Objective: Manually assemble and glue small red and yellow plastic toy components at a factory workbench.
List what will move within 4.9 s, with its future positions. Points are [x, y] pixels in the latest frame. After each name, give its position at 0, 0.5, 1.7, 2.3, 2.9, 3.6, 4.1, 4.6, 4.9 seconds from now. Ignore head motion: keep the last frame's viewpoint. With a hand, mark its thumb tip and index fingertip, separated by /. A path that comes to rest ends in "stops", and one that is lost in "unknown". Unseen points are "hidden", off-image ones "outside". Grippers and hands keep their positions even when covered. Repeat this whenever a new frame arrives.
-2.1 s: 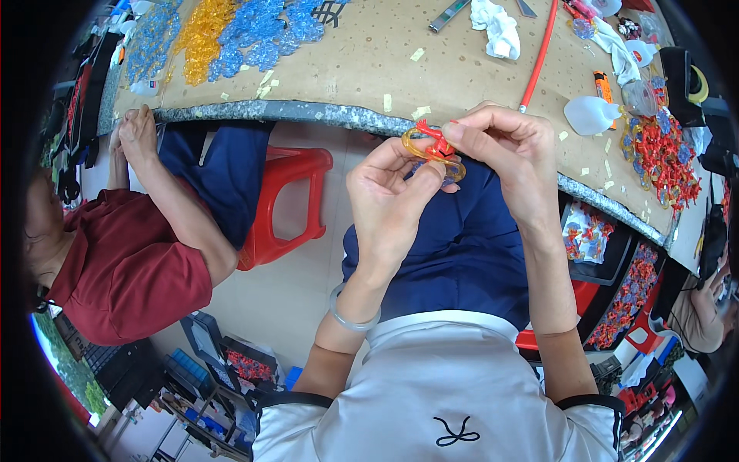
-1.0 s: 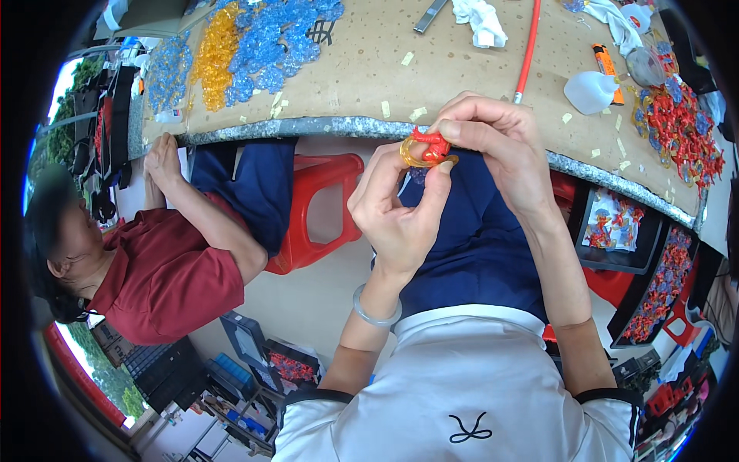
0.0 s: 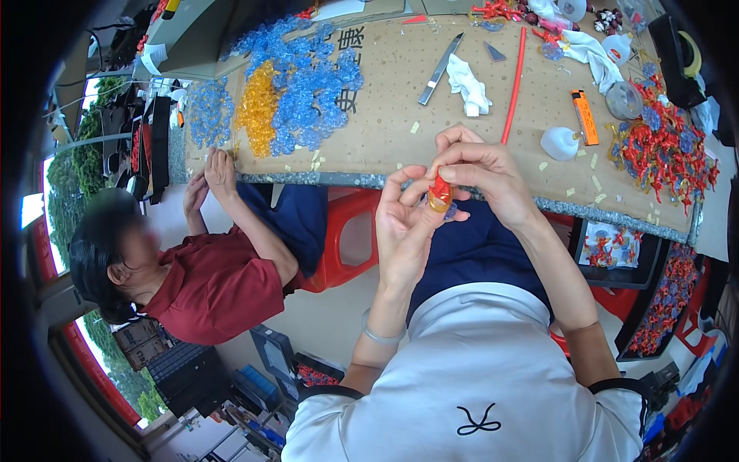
red toy figure with yellow ring and blue base: [440, 194] [434, 178] [446, 170] [445, 175] [447, 175] hidden hidden [438, 175] [438, 174]
white glue bottle with yellow nozzle: [560, 143] [560, 143] [532, 202] [521, 205] [518, 205] stops
left hand: [441, 198]/[426, 166] [440, 186]/[423, 149] [449, 182]/[440, 138] [448, 184]/[439, 142] [450, 184]/[443, 143] unknown
right hand: [445, 171]/[431, 172] [482, 179]/[474, 159] [517, 218]/[536, 180] [507, 219]/[525, 180] [509, 215]/[522, 181] stops

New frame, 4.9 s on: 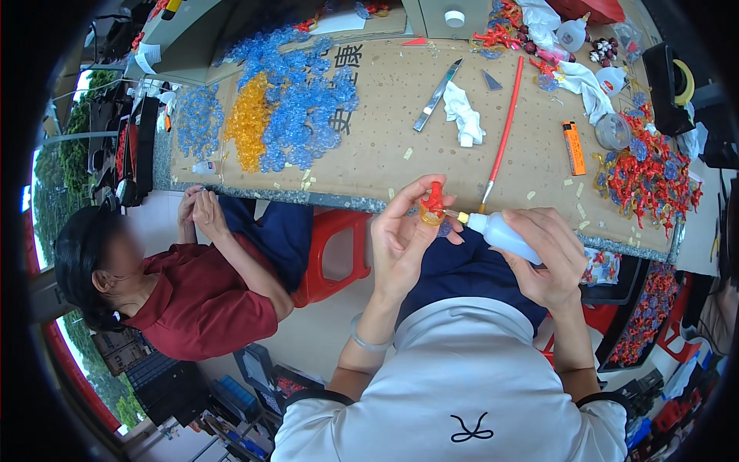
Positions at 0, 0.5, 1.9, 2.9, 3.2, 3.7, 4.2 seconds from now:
red toy figure with yellow ring and blue base: [433, 204] [428, 207] [434, 214] [434, 219] [433, 208] [463, 225] [471, 225]
white glue bottle with yellow nozzle: [506, 236] [563, 190] [516, 242] [516, 251] [567, 175] [561, 168] [561, 168]
left hand: [439, 218]/[435, 177] [422, 220]/[430, 174] [437, 223]/[435, 182] [437, 228]/[429, 180] [440, 216]/[405, 169] [461, 234]/[452, 181] [467, 233]/[471, 196]
right hand: [503, 244]/[511, 215] [547, 197]/[566, 170] [495, 255]/[520, 218] [501, 259]/[523, 222] [552, 184]/[565, 157] [554, 202]/[577, 174] [491, 219]/[484, 208]

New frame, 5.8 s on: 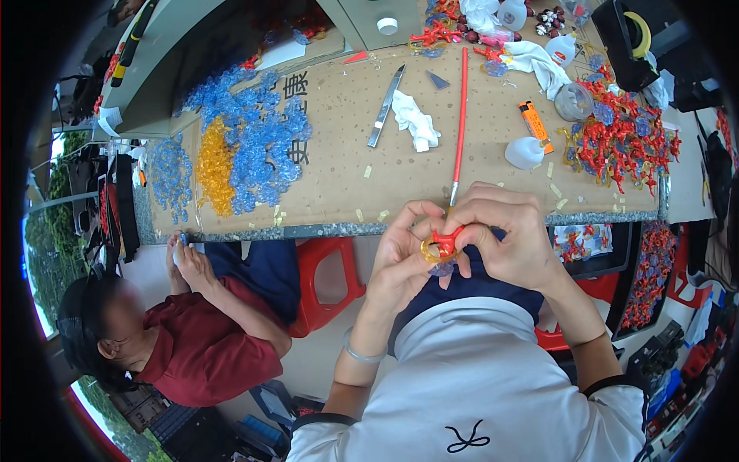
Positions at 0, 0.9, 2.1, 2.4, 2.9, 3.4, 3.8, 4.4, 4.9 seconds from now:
red toy figure with yellow ring and blue base: [441, 247] [447, 246] [449, 229] [441, 227] [432, 231] [415, 225] [409, 219] [410, 220] [425, 218]
left hand: [436, 254]/[438, 210] [449, 249]/[428, 199] [448, 238]/[417, 196] [442, 234]/[407, 199] [433, 239]/[392, 190] [403, 236]/[400, 184] [388, 232]/[404, 186] [386, 228]/[404, 185] [391, 220]/[405, 190]
right hand: [463, 228]/[454, 227] [465, 223]/[453, 220] [467, 216]/[451, 199] [462, 209]/[452, 194] [462, 207]/[451, 194] [459, 208]/[448, 195] [459, 207]/[448, 193] [442, 209]/[438, 195] [448, 209]/[448, 203]

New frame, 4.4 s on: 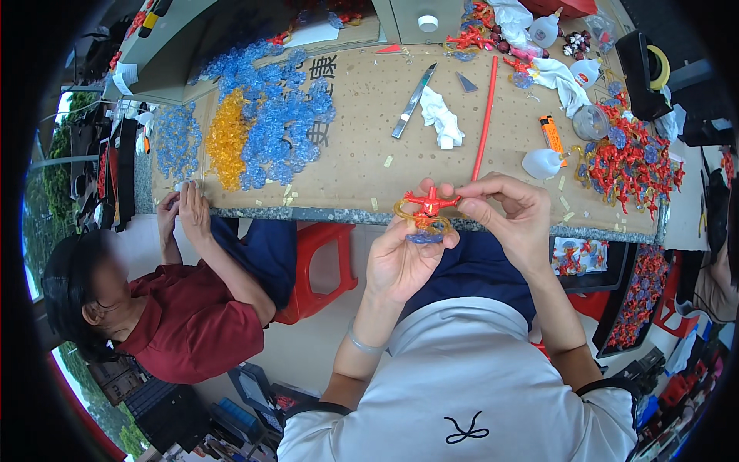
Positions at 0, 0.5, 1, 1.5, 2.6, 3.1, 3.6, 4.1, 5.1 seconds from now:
red toy figure with yellow ring and blue base: [430, 213] [444, 212] [445, 210] [451, 226] [440, 205] [448, 211] [458, 212] [463, 216] [457, 258]
left hand: [406, 218]/[426, 179] [412, 210]/[426, 183] [434, 214]/[430, 192] [434, 210]/[439, 204] [433, 215]/[419, 192] [426, 207]/[423, 208] [433, 207]/[433, 214] [439, 218]/[441, 217] [441, 284]/[445, 276]
right hand: [464, 205]/[460, 192] [468, 207]/[468, 200] [470, 208]/[472, 202] [468, 213]/[471, 208] [455, 220]/[458, 195] [462, 215]/[464, 198] [455, 222]/[458, 208] [463, 224]/[460, 213] [463, 268]/[454, 250]

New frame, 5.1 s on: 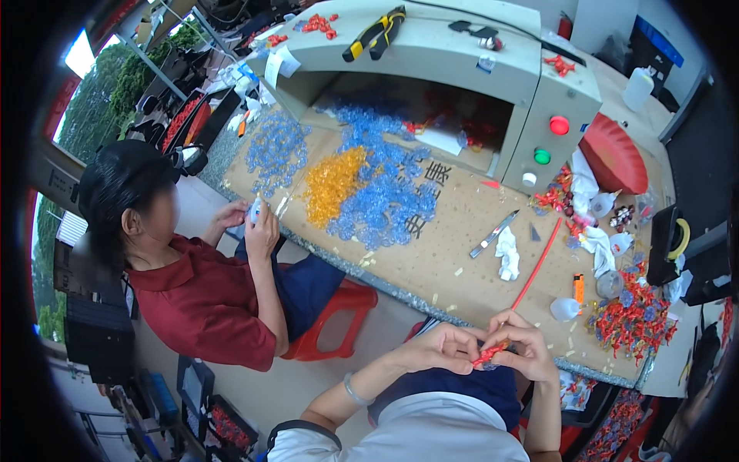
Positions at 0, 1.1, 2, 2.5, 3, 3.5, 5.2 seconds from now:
red toy figure with yellow ring and blue base: [488, 356] [480, 309] [482, 290] [477, 295] [476, 296] [475, 297] [462, 294]
white glue bottle with yellow nozzle: [565, 308] [565, 308] [525, 339] [517, 339] [511, 338] [512, 338] [499, 335]
left hand: [470, 370]/[474, 366] [467, 324]/[477, 321] [472, 310]/[477, 303] [467, 316]/[474, 309] unknown
right hand: [490, 364]/[488, 349] [555, 320]/[586, 307] [503, 346]/[533, 327] [498, 346]/[523, 322] [495, 343]/[519, 321] [496, 345]/[520, 321] [486, 339]/[506, 318]

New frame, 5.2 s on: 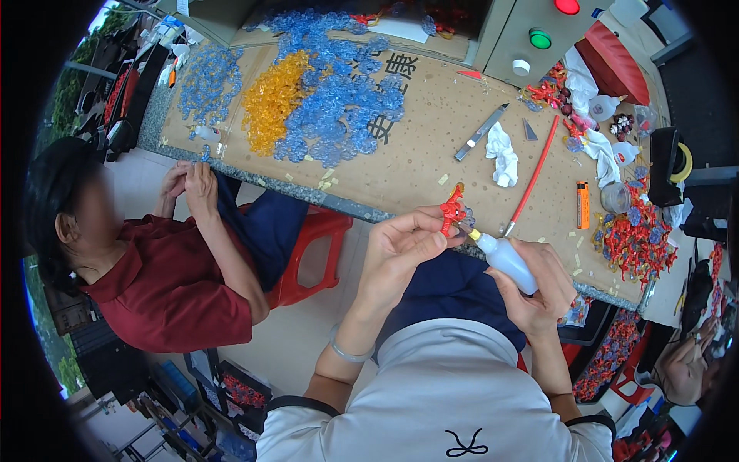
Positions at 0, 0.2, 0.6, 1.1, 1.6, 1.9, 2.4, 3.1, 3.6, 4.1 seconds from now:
red toy figure with yellow ring and blue base: [454, 213] [451, 212] [453, 214] [457, 214] [461, 214] [464, 219] [508, 248] [498, 236] stops
white glue bottle with yellow nozzle: [509, 264] [506, 264] [507, 267] [515, 266] [518, 267] [573, 235] [572, 225] stops
left hand: [441, 236]/[452, 232] [438, 235]/[448, 232] [440, 238]/[451, 234] [441, 236]/[453, 234] [443, 238]/[455, 232] [440, 237]/[461, 230] [483, 258]/[495, 260] [472, 236]/[474, 219] [473, 234]/[474, 227] [470, 230]/[478, 225]
right hand: [489, 268]/[514, 241] [488, 268]/[511, 240] [490, 271]/[515, 241] [497, 272]/[522, 241] [501, 273]/[527, 242] [559, 238]/[578, 217] [539, 268]/[560, 230] [502, 246]/[502, 224] [497, 239]/[492, 222] [498, 241]/[496, 223]

